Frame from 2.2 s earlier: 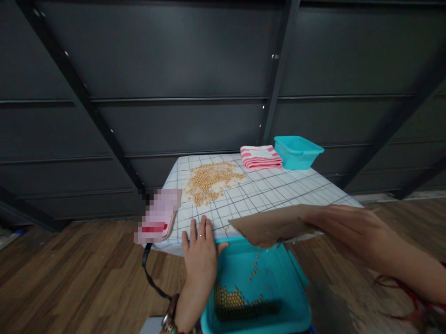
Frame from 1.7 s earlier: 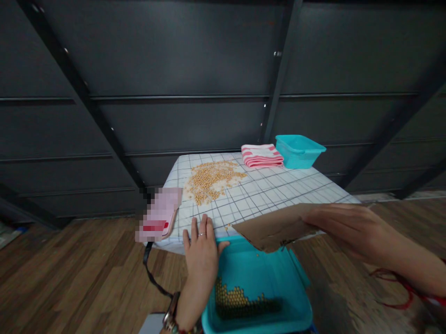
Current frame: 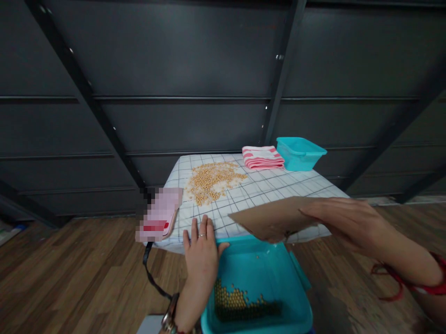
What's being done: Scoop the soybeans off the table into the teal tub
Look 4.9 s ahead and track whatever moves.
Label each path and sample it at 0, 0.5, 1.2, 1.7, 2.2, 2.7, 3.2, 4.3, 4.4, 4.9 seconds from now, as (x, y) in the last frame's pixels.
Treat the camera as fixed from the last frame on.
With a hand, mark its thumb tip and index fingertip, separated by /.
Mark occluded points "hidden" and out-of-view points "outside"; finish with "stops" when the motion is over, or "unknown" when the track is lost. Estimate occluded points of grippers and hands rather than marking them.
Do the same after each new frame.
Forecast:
brown cardboard sheet: (280, 217) (263, 189) (237, 176) (232, 174) (234, 175) (236, 174) (237, 180) (245, 188) (245, 188) (249, 191)
right hand: (328, 217)/(302, 217) (291, 192)/(274, 190) (257, 177)/(244, 175) (254, 175)/(239, 173) (257, 172)/(245, 173) (260, 172)/(247, 172) (260, 180)/(249, 180) (271, 186)/(254, 188) (271, 186)/(255, 188) (275, 189)/(261, 190)

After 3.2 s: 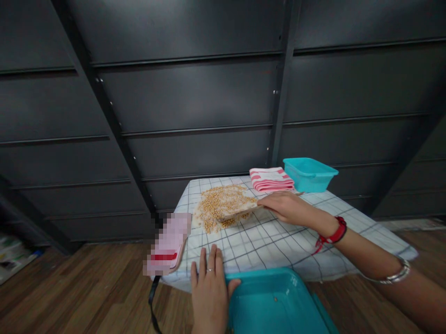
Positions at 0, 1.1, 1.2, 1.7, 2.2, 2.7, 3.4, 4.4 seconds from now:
brown cardboard sheet: (245, 207) (253, 215) (253, 215) (258, 219) (260, 223) (256, 220) (260, 226) (261, 225)
right hand: (269, 207)/(257, 207) (280, 214)/(263, 215) (280, 214)/(264, 215) (285, 217)/(270, 218) (290, 220)/(274, 221) (284, 220)/(268, 220) (288, 224)/(271, 224) (289, 223)/(273, 225)

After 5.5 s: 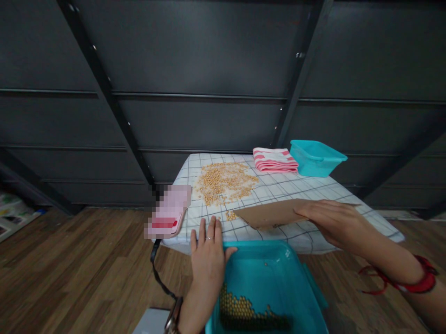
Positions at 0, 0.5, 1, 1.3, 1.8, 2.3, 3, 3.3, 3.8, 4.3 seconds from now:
brown cardboard sheet: (280, 212) (289, 213) (299, 229) (304, 236) (301, 228) (313, 257) (297, 230) (292, 224) (284, 210) (285, 215)
right hand: (320, 214)/(296, 214) (337, 218)/(312, 215) (343, 234)/(319, 232) (350, 244)/(323, 241) (349, 235)/(321, 231) (377, 266)/(348, 253) (342, 234)/(316, 233) (333, 227)/(311, 229) (321, 211)/(301, 211) (326, 217)/(304, 216)

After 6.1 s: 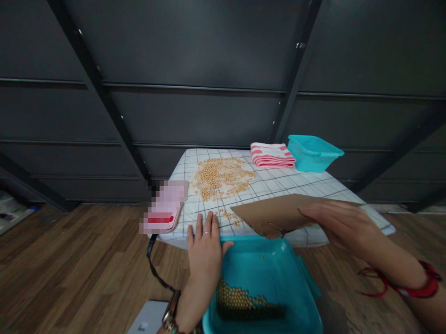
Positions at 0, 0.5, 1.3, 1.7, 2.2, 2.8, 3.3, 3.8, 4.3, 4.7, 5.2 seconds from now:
brown cardboard sheet: (283, 213) (291, 230) (296, 237) (288, 225) (283, 215) (277, 206) (258, 204) (266, 219) (271, 216) (273, 224) (292, 237)
left hand: (226, 238)/(216, 216) (226, 238)/(216, 216) (224, 237)/(217, 215) (225, 237)/(217, 216) (224, 238)/(216, 216) (226, 239)/(216, 216) (231, 238)/(208, 214) stops
right hand: (324, 217)/(300, 217) (334, 231)/(311, 230) (346, 241)/(314, 238) (333, 229)/(309, 229) unknown

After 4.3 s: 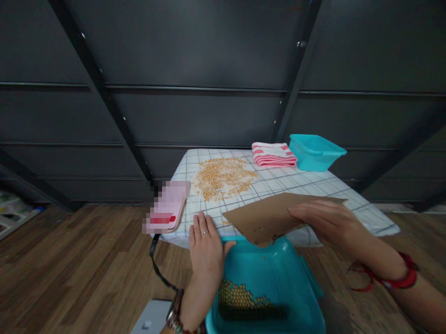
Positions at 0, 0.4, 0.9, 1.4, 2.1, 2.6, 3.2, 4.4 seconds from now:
brown cardboard sheet: (273, 216) (276, 224) (294, 237) (295, 236) (277, 227) (279, 228) (281, 228) (280, 210)
right hand: (311, 216)/(290, 217) (312, 222)/(294, 223) (342, 231)/(315, 233) (341, 234)/(314, 235) (314, 227)/(296, 226) unknown

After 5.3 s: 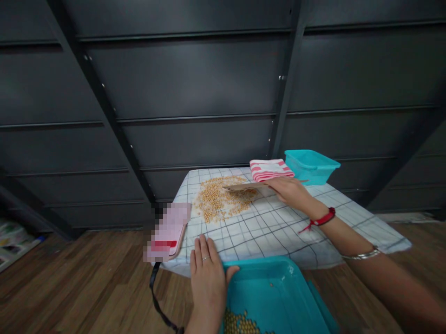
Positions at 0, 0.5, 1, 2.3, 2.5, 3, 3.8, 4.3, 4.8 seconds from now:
brown cardboard sheet: (254, 186) (236, 184) (232, 180) (238, 193) (244, 195) (251, 203) (260, 209) (264, 217) (270, 223)
right hand: (276, 188)/(263, 185) (252, 188)/(242, 187) (249, 181)/(239, 181) (261, 189)/(249, 192) (269, 188)/(256, 192) (276, 196)/(261, 199) (286, 204)/(271, 207) (295, 212)/(278, 214) (302, 217)/(285, 221)

